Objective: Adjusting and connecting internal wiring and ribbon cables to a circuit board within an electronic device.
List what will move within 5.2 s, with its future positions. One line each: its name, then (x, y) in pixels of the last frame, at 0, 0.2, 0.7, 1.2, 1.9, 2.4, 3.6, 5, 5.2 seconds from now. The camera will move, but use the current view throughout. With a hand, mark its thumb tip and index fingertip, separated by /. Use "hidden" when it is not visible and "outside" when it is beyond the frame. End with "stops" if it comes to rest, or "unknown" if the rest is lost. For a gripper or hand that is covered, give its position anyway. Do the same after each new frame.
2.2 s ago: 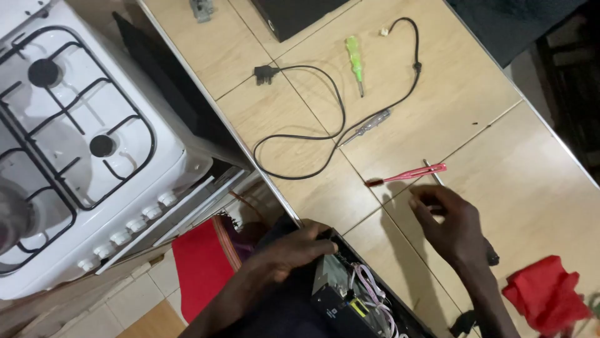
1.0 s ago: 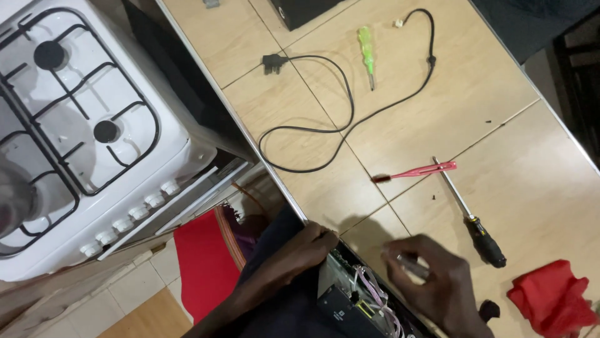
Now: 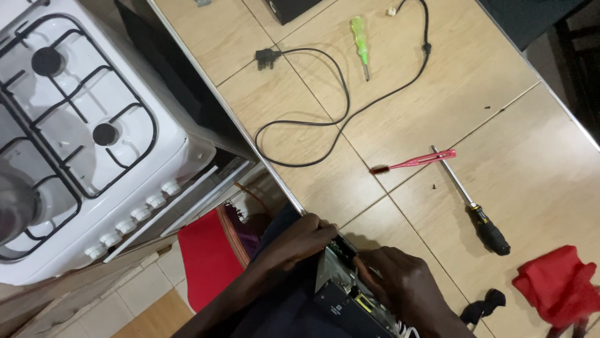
clear-handled tester screwdriver: (369, 269) (368, 271) (377, 277) (373, 274) (376, 280) (372, 276) (378, 276) (387, 264) (381, 268)
right hand: (356, 262)/(358, 261) (355, 264)/(357, 260) (365, 272)/(366, 269) (360, 267)/(361, 263) (361, 273)/(363, 273) (359, 273)/(358, 264) (366, 273)/(366, 268) (377, 267)/(379, 261) (371, 262)/(371, 261)

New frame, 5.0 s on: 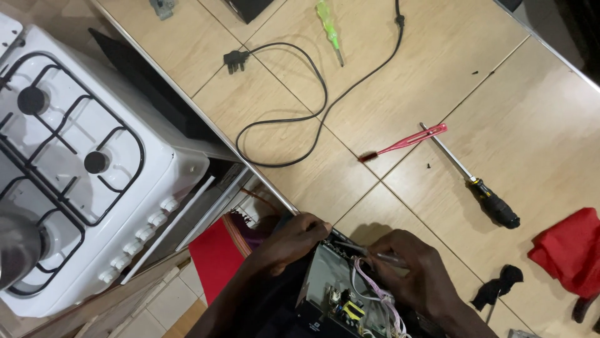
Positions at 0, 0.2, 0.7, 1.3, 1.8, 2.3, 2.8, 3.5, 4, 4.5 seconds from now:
clear-handled tester screwdriver: (380, 256) (373, 262) (372, 251) (398, 260) (389, 221) (396, 210) stops
left hand: (332, 223)/(311, 235) (333, 223)/(309, 237) (334, 222)/(308, 235) (332, 224)/(332, 231) (331, 224)/(332, 231) (332, 222)/(332, 229) (329, 222)/(330, 228) (330, 222)/(332, 234) (337, 228)/(312, 235) (330, 248)/(322, 245)
right hand: (368, 261)/(370, 255) (361, 258)/(361, 256) (365, 255)/(367, 253) (389, 248)/(378, 253) (381, 234)/(373, 219) (340, 244)/(338, 239) (340, 246)/(337, 244) (333, 240)/(332, 232) (370, 233)/(370, 230) (367, 234)/(363, 231)

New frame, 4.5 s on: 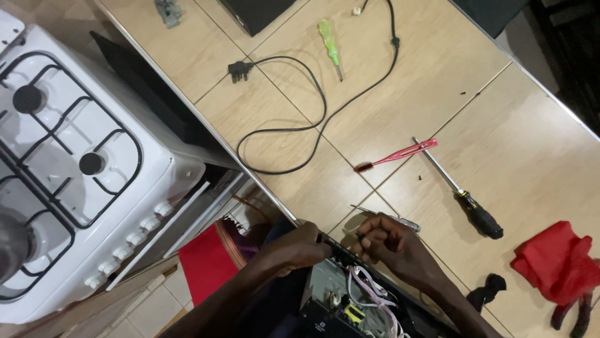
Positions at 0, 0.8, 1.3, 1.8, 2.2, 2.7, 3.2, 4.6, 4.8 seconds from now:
left hand: (328, 252)/(320, 250) (326, 254)/(320, 236) (323, 257)/(317, 237) (320, 252)/(313, 225) (321, 255)/(319, 238) (325, 254)/(320, 234) (322, 254)/(318, 235) (321, 254)/(324, 238) (321, 255)/(322, 239)
right hand: (363, 239)/(359, 237) (363, 240)/(353, 232) (348, 246)/(350, 252) (347, 249)/(341, 245) (350, 247)/(340, 238) (345, 254)/(339, 242) (350, 260)/(332, 252) (339, 256)/(344, 258) (347, 259)/(347, 260)

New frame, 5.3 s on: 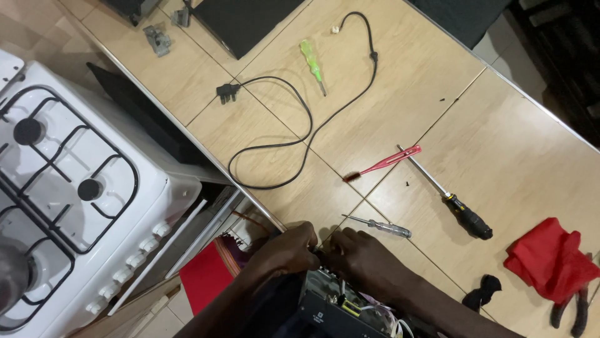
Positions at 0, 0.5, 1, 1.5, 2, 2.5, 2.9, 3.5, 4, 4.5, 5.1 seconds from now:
right hand: (324, 259)/(325, 253) (327, 266)/(328, 258) (323, 266)/(326, 258) (320, 264)/(319, 250) (319, 265)/(324, 266) (323, 263)/(321, 258) (324, 266)/(322, 265) (329, 258)/(331, 259) (327, 261)/(321, 258) (320, 261)/(317, 258) (336, 249)/(333, 249)

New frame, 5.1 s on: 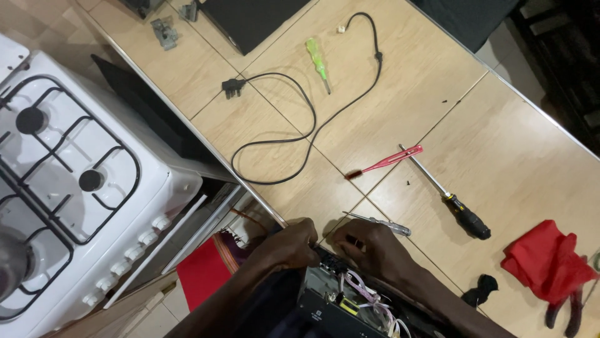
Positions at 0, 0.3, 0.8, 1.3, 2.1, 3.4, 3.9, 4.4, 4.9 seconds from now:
right hand: (337, 243)/(334, 243) (328, 259)/(322, 256) (327, 261)/(322, 263) (363, 231)/(350, 222) (327, 259)/(323, 262) (338, 240)/(336, 239) (342, 245)/(332, 242) (333, 257)/(326, 240) (330, 260)/(327, 260)

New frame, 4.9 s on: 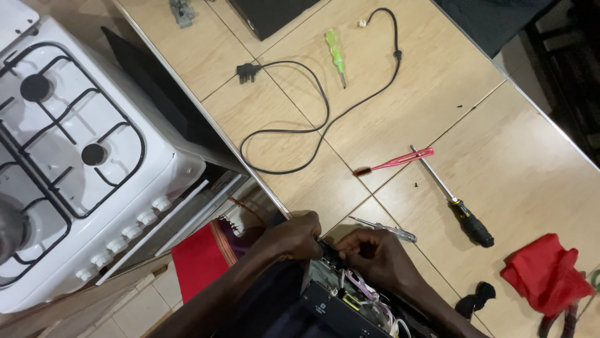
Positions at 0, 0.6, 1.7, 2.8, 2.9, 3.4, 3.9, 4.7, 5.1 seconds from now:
right hand: (337, 255)/(335, 255) (329, 264)/(330, 262) (332, 256)/(335, 254) (319, 252)/(326, 250) (319, 255)/(312, 233) (321, 254)/(321, 242) (324, 256)/(321, 249) (337, 249)/(331, 241) (341, 253)/(330, 251)

